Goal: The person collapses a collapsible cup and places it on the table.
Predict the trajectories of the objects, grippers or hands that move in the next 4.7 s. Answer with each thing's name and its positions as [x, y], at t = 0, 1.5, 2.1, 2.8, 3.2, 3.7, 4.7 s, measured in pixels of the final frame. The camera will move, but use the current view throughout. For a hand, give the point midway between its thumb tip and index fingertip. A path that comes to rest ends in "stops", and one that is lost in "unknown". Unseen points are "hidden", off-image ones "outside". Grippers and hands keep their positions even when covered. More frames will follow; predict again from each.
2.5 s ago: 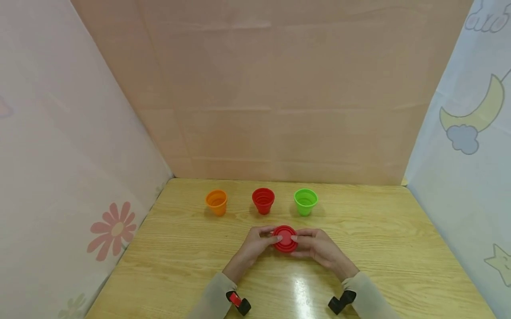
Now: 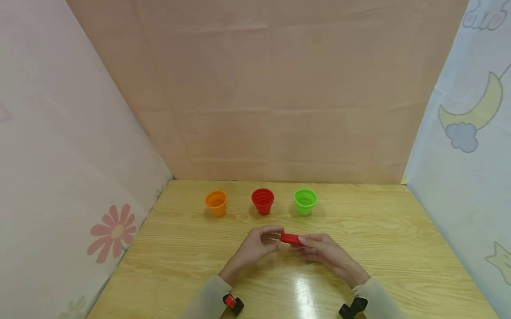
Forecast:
red collapsible cup: [292, 239] [290, 238] [292, 234] [326, 221] [341, 219] [349, 213] [349, 210]
left hand: [288, 241] [286, 238] [288, 234] [323, 223] [340, 221] [348, 215] [347, 209]
right hand: [302, 244] [305, 241] [307, 238] [345, 224] [362, 220] [368, 214] [367, 211]

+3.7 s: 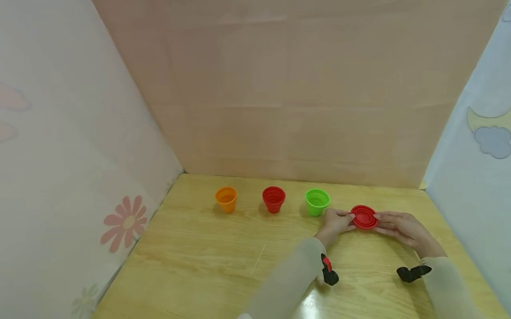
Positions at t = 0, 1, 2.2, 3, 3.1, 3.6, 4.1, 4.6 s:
left hand: [361, 219] [360, 212] [346, 232] [312, 211] [311, 210] [310, 205] [318, 201] [320, 204]
right hand: [383, 218] [381, 215] [378, 206] [337, 206] [334, 206] [327, 207] stops

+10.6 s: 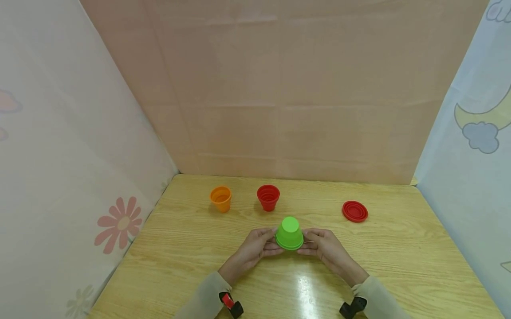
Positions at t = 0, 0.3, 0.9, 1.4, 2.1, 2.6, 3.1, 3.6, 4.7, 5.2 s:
green collapsible cup: [290, 234] [289, 234] [291, 239] [289, 242] [292, 247] [293, 248] [294, 244] [291, 241] [295, 238] [292, 235]
left hand: [284, 234] [286, 235] [288, 240] [289, 238] [295, 242] [294, 245] [294, 243] [288, 239] [290, 240] [287, 236]

